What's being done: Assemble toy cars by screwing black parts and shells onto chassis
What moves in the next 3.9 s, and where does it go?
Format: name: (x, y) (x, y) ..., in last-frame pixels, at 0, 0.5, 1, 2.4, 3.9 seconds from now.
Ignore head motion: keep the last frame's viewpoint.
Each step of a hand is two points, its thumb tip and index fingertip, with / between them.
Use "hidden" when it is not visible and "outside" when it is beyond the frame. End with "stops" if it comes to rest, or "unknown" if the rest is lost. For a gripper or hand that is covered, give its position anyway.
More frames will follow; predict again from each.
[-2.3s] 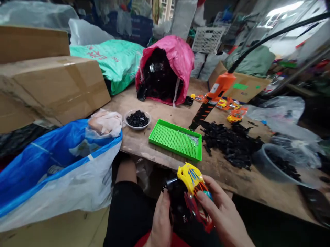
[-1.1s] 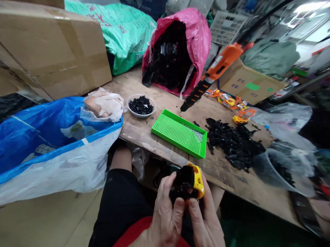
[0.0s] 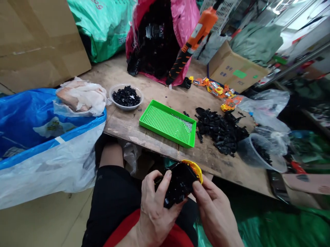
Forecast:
yellow and orange toy car shell: (194, 170) (189, 169) (178, 179) (176, 189) (154, 173)
black toy car chassis: (178, 184) (176, 183) (168, 181) (166, 194) (169, 176)
left hand: (181, 194)/(168, 173) (181, 194)/(167, 172) (175, 188)/(165, 170) (167, 184)/(176, 183) (149, 171)/(163, 164)
right hand: (192, 182)/(185, 168) (183, 181)/(181, 165) (184, 179)/(182, 162) (174, 173)/(173, 166) (175, 195)/(164, 180)

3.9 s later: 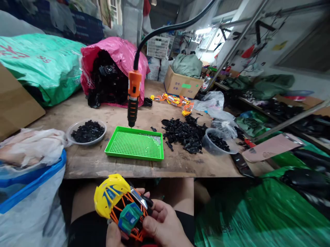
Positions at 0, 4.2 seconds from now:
yellow and orange toy car shell: (123, 209) (166, 208)
black toy car chassis: (140, 204) (174, 207)
left hand: (114, 209)/(134, 193) (165, 216)/(155, 193)
right hand: (143, 225)/(140, 210) (192, 128)/(191, 128)

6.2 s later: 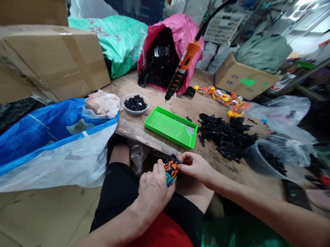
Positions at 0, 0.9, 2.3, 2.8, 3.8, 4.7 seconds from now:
yellow and orange toy car shell: (170, 172) (168, 167) (165, 161) stops
black toy car chassis: (168, 165) (165, 160) (167, 157) stops
orange electric screwdriver: (183, 69) (183, 69) (183, 69) (193, 74) (189, 66) (189, 66)
small black plastic car part: (175, 159) (172, 152) (170, 150) stops
left hand: (169, 180)/(160, 160) (169, 172)/(157, 157) (165, 166)/(154, 153) (165, 164)/(154, 152) (162, 163)/(153, 152) (162, 163)/(153, 151)
right hand: (177, 168)/(180, 164) (173, 160)/(178, 156) (191, 111)/(194, 96) (182, 86)/(183, 85) (186, 129)/(175, 124) (189, 131)/(179, 126)

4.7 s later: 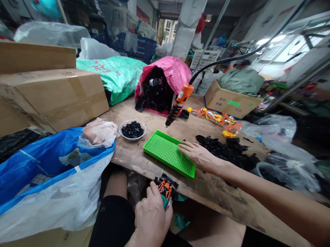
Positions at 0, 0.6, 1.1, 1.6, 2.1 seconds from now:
right hand: (189, 157)/(178, 151) (192, 156)/(182, 155) (198, 161)/(187, 159) (199, 162)/(188, 160) (198, 150)/(186, 145)

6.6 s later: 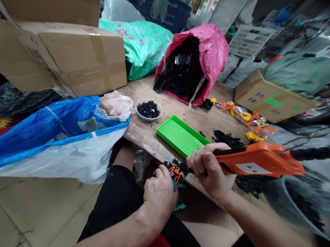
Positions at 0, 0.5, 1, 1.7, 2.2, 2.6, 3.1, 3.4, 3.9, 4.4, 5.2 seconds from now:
orange electric screwdriver: (240, 161) (235, 159) (221, 148) (236, 115) (223, 113) (222, 113) (222, 113) (230, 113) (269, 149) (238, 157) (233, 159)
right hand: (203, 151)/(206, 158) (198, 149)/(203, 159) (191, 142)/(197, 145) (218, 107)/(221, 113) (211, 108)/(212, 112) (209, 109)/(211, 113) (210, 108)/(211, 113) (216, 107)/(218, 111) (225, 134)/(228, 145) (201, 149)/(206, 155) (197, 150)/(202, 157)

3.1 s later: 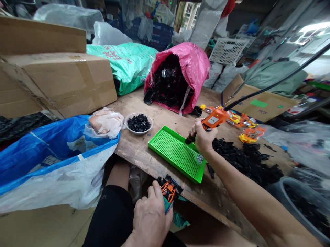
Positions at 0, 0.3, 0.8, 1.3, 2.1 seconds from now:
orange electric screwdriver: (208, 123) (215, 123) (246, 166) (221, 174) (218, 177)
right hand: (196, 119)/(198, 123) (200, 118)/(204, 121) (205, 151)/(211, 161) (186, 167)/(193, 172) (183, 168)/(190, 174)

